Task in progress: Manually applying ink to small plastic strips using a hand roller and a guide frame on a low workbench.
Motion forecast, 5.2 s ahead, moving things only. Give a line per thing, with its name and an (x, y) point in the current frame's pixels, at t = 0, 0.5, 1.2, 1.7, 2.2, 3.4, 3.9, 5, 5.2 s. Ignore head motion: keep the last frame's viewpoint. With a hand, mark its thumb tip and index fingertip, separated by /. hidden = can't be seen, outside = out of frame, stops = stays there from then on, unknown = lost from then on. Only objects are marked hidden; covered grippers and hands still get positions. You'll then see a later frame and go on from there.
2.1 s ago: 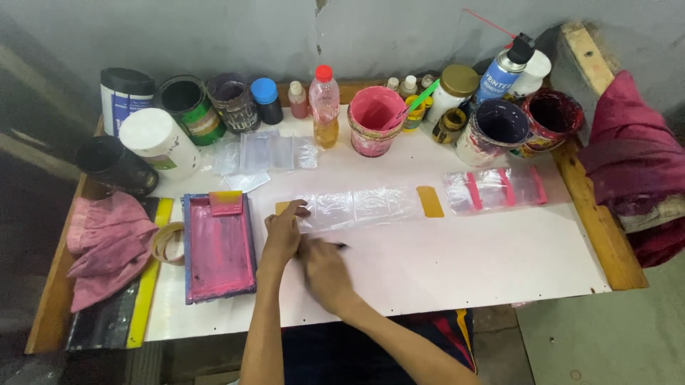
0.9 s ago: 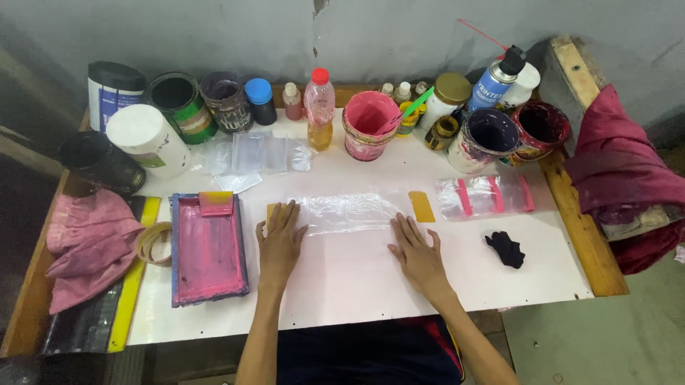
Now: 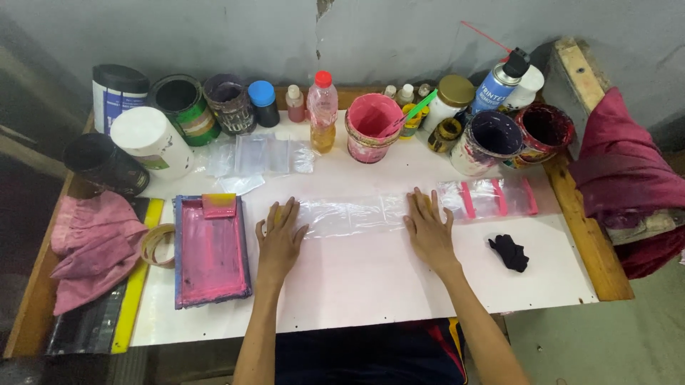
blue screen-printing frame with pink ink: (212, 252) (212, 252) (212, 252) (207, 250) (208, 246) (314, 218) (313, 218) (310, 220) (308, 221)
left hand: (305, 227)/(299, 204) (291, 224)/(290, 200) (297, 224)/(294, 203) (210, 228)/(190, 214) (181, 239)/(177, 233) (291, 236)/(288, 229) (288, 238)/(287, 231) (276, 227)/(281, 222) (282, 217)/(286, 210)
right hand: (407, 217)/(408, 196) (409, 218)/(405, 196) (409, 218)/(408, 198) (260, 256)/(257, 247) (236, 251)/(241, 251) (335, 223)/(338, 220) (332, 223)/(337, 217) (336, 216)/(341, 207) (336, 217)/(341, 207)

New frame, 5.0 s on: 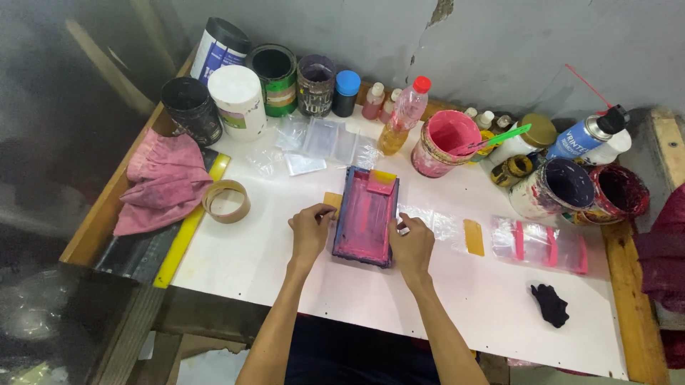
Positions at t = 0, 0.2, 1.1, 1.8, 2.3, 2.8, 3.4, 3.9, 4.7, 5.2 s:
small yellow squeegee with pink ink: (381, 182) (381, 182) (381, 182) (381, 182) (381, 182) (380, 181) (379, 187) stops
left hand: (331, 215)/(336, 211) (342, 206)/(346, 201) (343, 203)/(347, 194) (348, 211)/(349, 196) (347, 211)/(349, 197) (346, 213)/(349, 197) (346, 213)/(348, 200) (347, 204)/(351, 202) stops
right hand: (394, 221)/(399, 214) (393, 222)/(399, 213) (424, 216)/(424, 208) (389, 230)/(393, 214) (389, 231)/(392, 214) (390, 181)/(385, 166) (384, 190)/(380, 186) (374, 192)/(369, 189) (381, 187)/(375, 183) (380, 191)/(373, 187)

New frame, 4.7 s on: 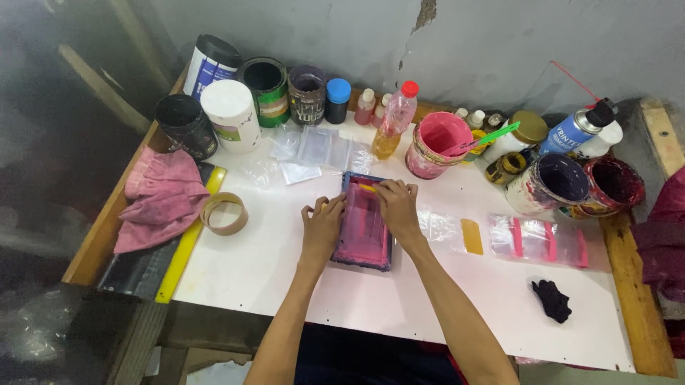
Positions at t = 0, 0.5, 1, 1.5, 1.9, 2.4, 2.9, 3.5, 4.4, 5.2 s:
small yellow squeegee with pink ink: (370, 190) (370, 194) (367, 188) (363, 228) (369, 210) (369, 189) (360, 231) (364, 189) (369, 209) (357, 245)
left hand: (344, 212)/(348, 207) (342, 209)/(347, 207) (344, 211)/(346, 210) (345, 209)/(344, 210) (345, 211)/(345, 212) (346, 211)/(347, 210) (343, 210)/(345, 208) (344, 211)/(347, 211) (336, 211)/(346, 205) (325, 224)/(343, 209)
right hand: (376, 192)/(370, 189) (375, 196)/(369, 193) (375, 188)/(366, 186) (375, 230)/(365, 226) (378, 214)/(368, 211) (375, 189)/(368, 184) (372, 234)/(362, 229) (371, 191)/(365, 189) (377, 211)/(368, 208) (365, 244)/(356, 241)

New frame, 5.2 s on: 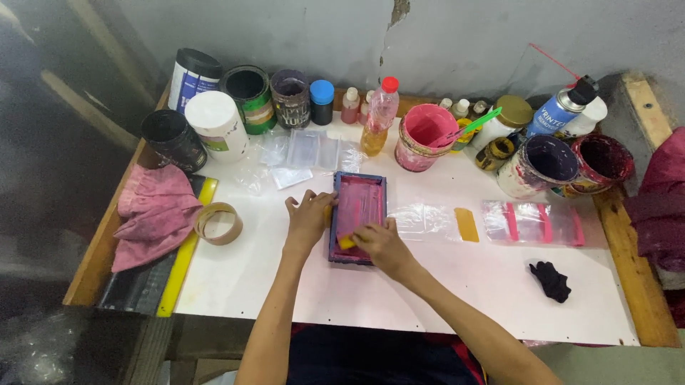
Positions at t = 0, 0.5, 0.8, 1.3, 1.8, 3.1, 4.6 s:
small yellow squeegee with pink ink: (350, 242) (365, 195) (361, 189) (361, 244) (363, 184) (355, 208) (362, 179)
left hand: (318, 223)/(335, 206) (338, 210)/(337, 206) (337, 207)/(336, 204) (339, 209)/(338, 203) (336, 210)/(338, 204) (332, 208)/(335, 206) (339, 203)/(335, 198)
right hand: (359, 240)/(350, 238) (376, 194)/(364, 194) (370, 186)/(363, 186) (377, 251)/(364, 243) (372, 182)/(363, 181) (365, 211)/(355, 204) (400, 215)/(395, 205)

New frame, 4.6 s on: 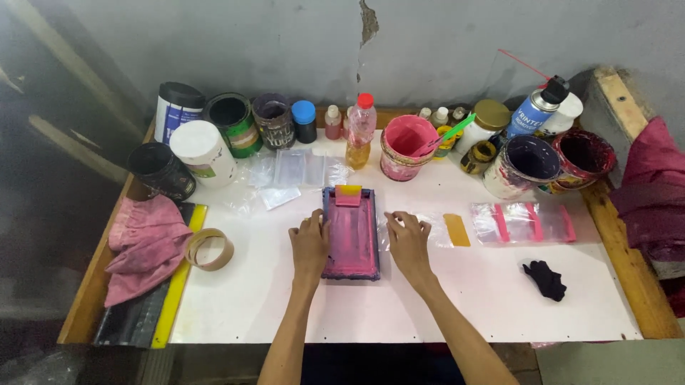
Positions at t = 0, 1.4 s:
right hand: (388, 226)/(382, 216) (381, 242)/(376, 227)

